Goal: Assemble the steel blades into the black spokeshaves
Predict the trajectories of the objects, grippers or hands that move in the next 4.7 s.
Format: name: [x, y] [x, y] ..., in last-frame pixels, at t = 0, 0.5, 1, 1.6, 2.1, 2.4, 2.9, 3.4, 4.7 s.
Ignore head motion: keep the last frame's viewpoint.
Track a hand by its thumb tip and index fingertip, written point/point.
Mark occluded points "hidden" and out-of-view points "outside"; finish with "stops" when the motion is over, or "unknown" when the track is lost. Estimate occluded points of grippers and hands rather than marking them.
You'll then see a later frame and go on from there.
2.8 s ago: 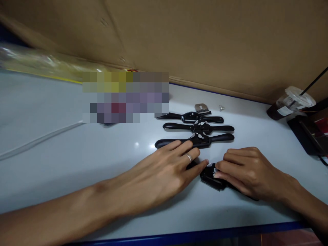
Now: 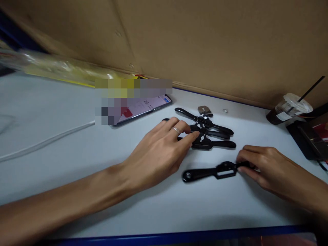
black spokeshave: [225, 170] [199, 166] [198, 166] [200, 168] [200, 164] [200, 168] [206, 177] [209, 175] [211, 175]
slotted steel blade: [204, 110] [204, 110] [212, 112] [214, 128] [217, 146] [217, 146] [217, 147] [230, 145] [211, 171]
left hand: [185, 141]/[197, 137] [192, 157]/[205, 152] [198, 167]/[202, 155] [203, 175]/[222, 158] [201, 175]/[220, 160] [193, 173]/[215, 164] [190, 181]/[213, 172] [198, 175]/[195, 172] [196, 175]/[193, 175]
right hand: [242, 167]/[240, 169] [232, 128]/[226, 124] [220, 116]/[213, 118] [264, 148]/[254, 148] [236, 121]/[229, 112] [234, 121]/[226, 117] [224, 143]/[225, 143] [228, 147]/[230, 143] [228, 141]/[226, 150]

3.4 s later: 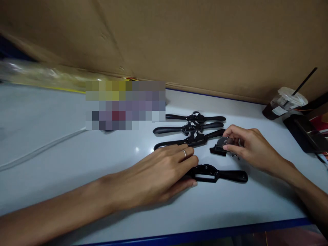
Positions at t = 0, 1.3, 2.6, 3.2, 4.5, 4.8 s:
slotted steel blade: [225, 143] [207, 170] hidden hidden hidden hidden
silver thumb screw: hidden hidden [236, 154] [210, 167] [208, 164] [208, 165]
left hand: [194, 175]/[192, 172] [192, 174]/[189, 175] [192, 174]/[189, 174] [192, 170]/[187, 177] [190, 170]/[188, 177] [191, 171]/[190, 179]
right hand: [224, 145]/[225, 141] [222, 139]/[221, 148] [241, 157]/[237, 158] [210, 165]/[209, 168] [210, 158]/[216, 167] [212, 160]/[214, 174]

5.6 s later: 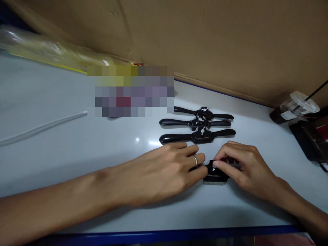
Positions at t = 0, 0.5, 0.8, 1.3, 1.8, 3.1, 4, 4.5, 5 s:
left hand: [195, 170]/[193, 177] [195, 171]/[194, 176] [195, 171]/[194, 177] [195, 170]/[193, 176] [195, 171]/[192, 177] [201, 176]/[208, 163] [202, 177]/[204, 162] [201, 176]/[201, 165] [201, 176]/[201, 164]
right hand: [215, 159]/[218, 169] [220, 159]/[222, 174] [218, 165]/[232, 186] [219, 158]/[225, 175] [219, 157]/[236, 181] [232, 177]/[219, 173] [239, 169]/[216, 170] [231, 166]/[223, 173] [224, 166]/[217, 170]

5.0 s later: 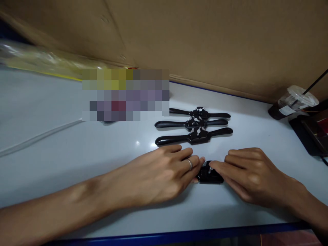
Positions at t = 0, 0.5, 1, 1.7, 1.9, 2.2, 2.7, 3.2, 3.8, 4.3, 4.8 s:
black spokeshave: [199, 113] [199, 113] [199, 113] [199, 113] [199, 113] [199, 113] [199, 113] [199, 113] [199, 113] [202, 113] [247, 124]
black spokeshave: [211, 174] [210, 173] [210, 174] [211, 174] [210, 175] [209, 176] [206, 176] [206, 176] [207, 172] [212, 160] [208, 152]
black blade clamp cap: [210, 174] [210, 174] [210, 174] [210, 174] [210, 174] [210, 174] [207, 174] [207, 174] [207, 172] [212, 160] [207, 152]
silver thumb screw: [211, 168] [211, 168] [210, 168] [212, 168] [212, 168] [211, 169] [207, 169] [207, 169] [207, 166] [206, 155] hidden
left hand: [198, 177]/[199, 165] [197, 177]/[200, 164] [198, 177]/[201, 162] [199, 175]/[202, 160] [198, 177]/[201, 163] [204, 187]/[190, 176] [205, 185]/[188, 176] [204, 185]/[187, 178] [200, 180]/[188, 176] [200, 168]/[192, 163] [196, 159]/[188, 153]
right hand: [221, 165]/[215, 170] [211, 170]/[218, 172] [215, 164]/[219, 175] [218, 157]/[225, 168] [231, 156]/[238, 164] [227, 179]/[228, 176] [222, 179]/[220, 178] [222, 180]/[221, 180] [225, 151]/[224, 150] [229, 120]/[222, 116] [267, 134]/[262, 134]

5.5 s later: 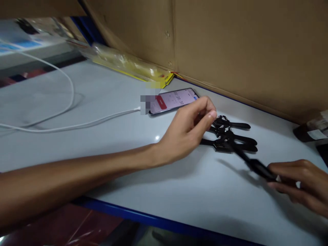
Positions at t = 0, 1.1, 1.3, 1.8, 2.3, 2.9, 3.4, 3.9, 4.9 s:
left hand: [217, 115]/[211, 127] [224, 177]/[225, 162] [227, 180]/[225, 163] [227, 176]/[223, 166] [225, 175]/[223, 165] [226, 176]/[222, 168] [223, 177]/[223, 162] [221, 181]/[223, 163] [222, 177]/[222, 162]

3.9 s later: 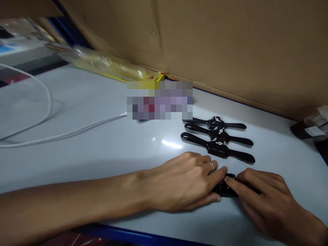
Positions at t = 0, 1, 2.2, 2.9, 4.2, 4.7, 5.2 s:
black spokeshave: [227, 185] [225, 185] [227, 185] [226, 184] [226, 184] [222, 178] [224, 147]
black spokeshave: [218, 149] [218, 149] [218, 149] [218, 149] [217, 148] [219, 151] [226, 186]
black blade clamp cap: [218, 148] [218, 148] [218, 148] [218, 148] [217, 147] [219, 151] [226, 185]
silver thumb screw: [219, 143] [219, 143] [219, 143] [219, 143] [218, 144] [220, 146] [228, 180]
black blade clamp cap: [228, 184] [228, 184] [228, 184] [228, 183] [265, 141] [265, 141] [263, 140]
silver thumb screw: [228, 178] [228, 179] [231, 181] [229, 181] [260, 135] stops
left hand: [219, 198]/[220, 175] [219, 194]/[219, 174] [218, 196]/[219, 175] [216, 194]/[210, 181] [210, 154]/[203, 144] [221, 160]/[201, 155] [225, 195]/[208, 180]
right hand: [243, 185]/[227, 184] [241, 196]/[236, 206] [243, 199]/[237, 209] [227, 185]/[229, 176] [253, 159]/[253, 162] [237, 175]/[241, 174] [270, 139]/[263, 140]

